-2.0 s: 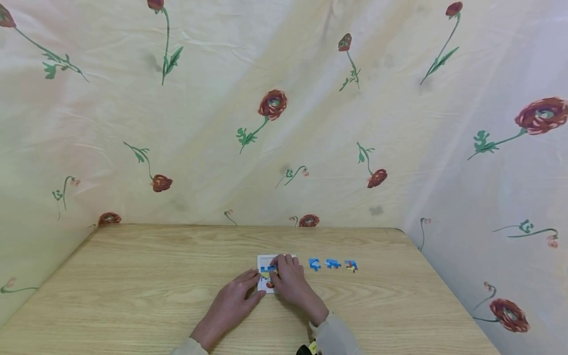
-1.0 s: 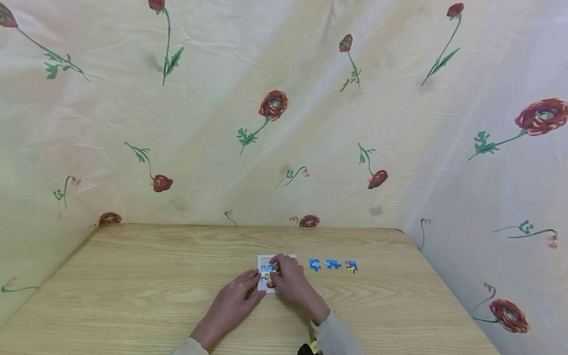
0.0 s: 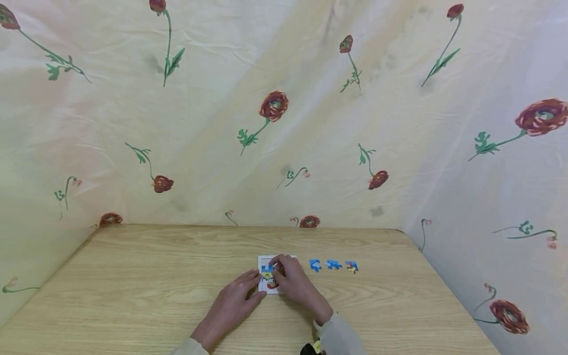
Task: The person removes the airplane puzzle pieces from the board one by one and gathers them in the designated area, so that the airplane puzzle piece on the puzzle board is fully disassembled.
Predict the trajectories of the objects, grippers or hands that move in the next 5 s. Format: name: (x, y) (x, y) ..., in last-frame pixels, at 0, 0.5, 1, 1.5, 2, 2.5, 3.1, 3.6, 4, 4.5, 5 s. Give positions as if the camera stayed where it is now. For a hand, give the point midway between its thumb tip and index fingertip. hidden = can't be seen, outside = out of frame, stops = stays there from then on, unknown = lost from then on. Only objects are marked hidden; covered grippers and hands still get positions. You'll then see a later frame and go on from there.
blue and yellow puzzle piece: (268, 271) (273, 271) (287, 274) (305, 278) (315, 283) (321, 284) stops
right hand: (280, 268) (286, 267) (302, 270) (319, 276) (329, 280) (336, 282) (334, 283) (334, 284) (334, 283) (329, 275) (310, 273)

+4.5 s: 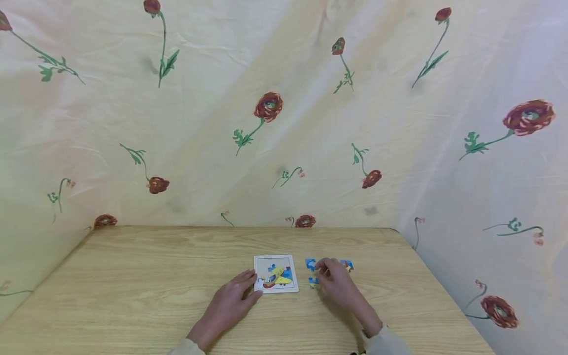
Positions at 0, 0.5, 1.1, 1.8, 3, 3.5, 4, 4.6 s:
right hand: (324, 273) (305, 272) (290, 270) (283, 269) stops

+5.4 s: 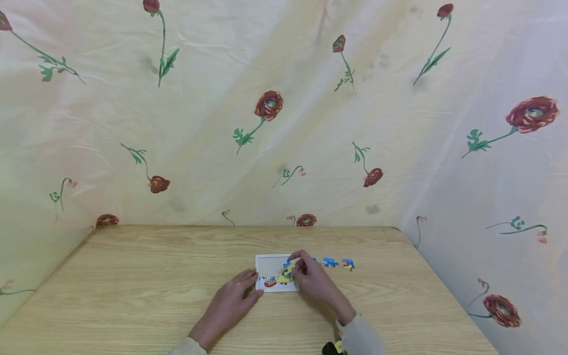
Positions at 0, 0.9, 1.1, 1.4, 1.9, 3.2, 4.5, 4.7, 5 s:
mostly yellow puzzle piece with blue tabs: (289, 268) (311, 271) (317, 272) (322, 273) (331, 276) (336, 279) stops
right hand: (301, 267) (322, 269) (326, 269) (331, 270) (342, 273) (345, 278) (344, 277) (340, 274) (331, 273)

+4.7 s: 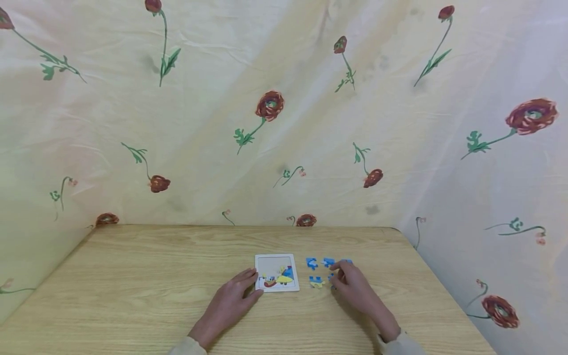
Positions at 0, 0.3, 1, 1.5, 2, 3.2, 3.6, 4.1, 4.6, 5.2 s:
right hand: (340, 274) (331, 273) (307, 271) (298, 271) (293, 271) (293, 269) stops

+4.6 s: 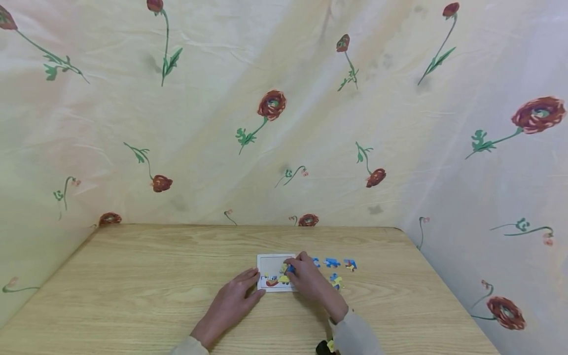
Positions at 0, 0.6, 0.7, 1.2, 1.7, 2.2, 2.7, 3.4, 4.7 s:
blue puzzle piece with yellow edge: (289, 268) (289, 267) (291, 269) (303, 269) (313, 270) (325, 272) (338, 273) (349, 277) (355, 283)
right hand: (295, 269) (295, 266) (297, 265) (310, 267) (321, 268) (333, 270) (345, 272) (359, 275) (368, 280)

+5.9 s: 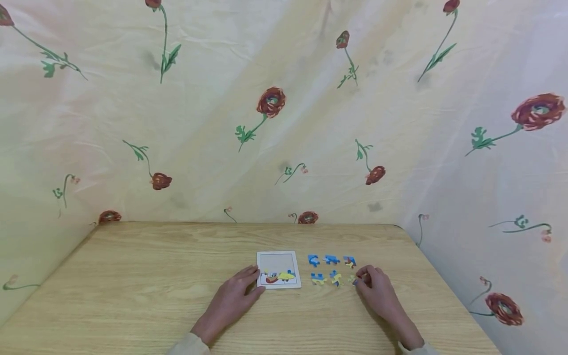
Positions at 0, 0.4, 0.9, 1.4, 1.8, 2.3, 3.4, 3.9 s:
right hand: (367, 278) (368, 276) (355, 270) (320, 269) (295, 270) (280, 274) (276, 275) (275, 274)

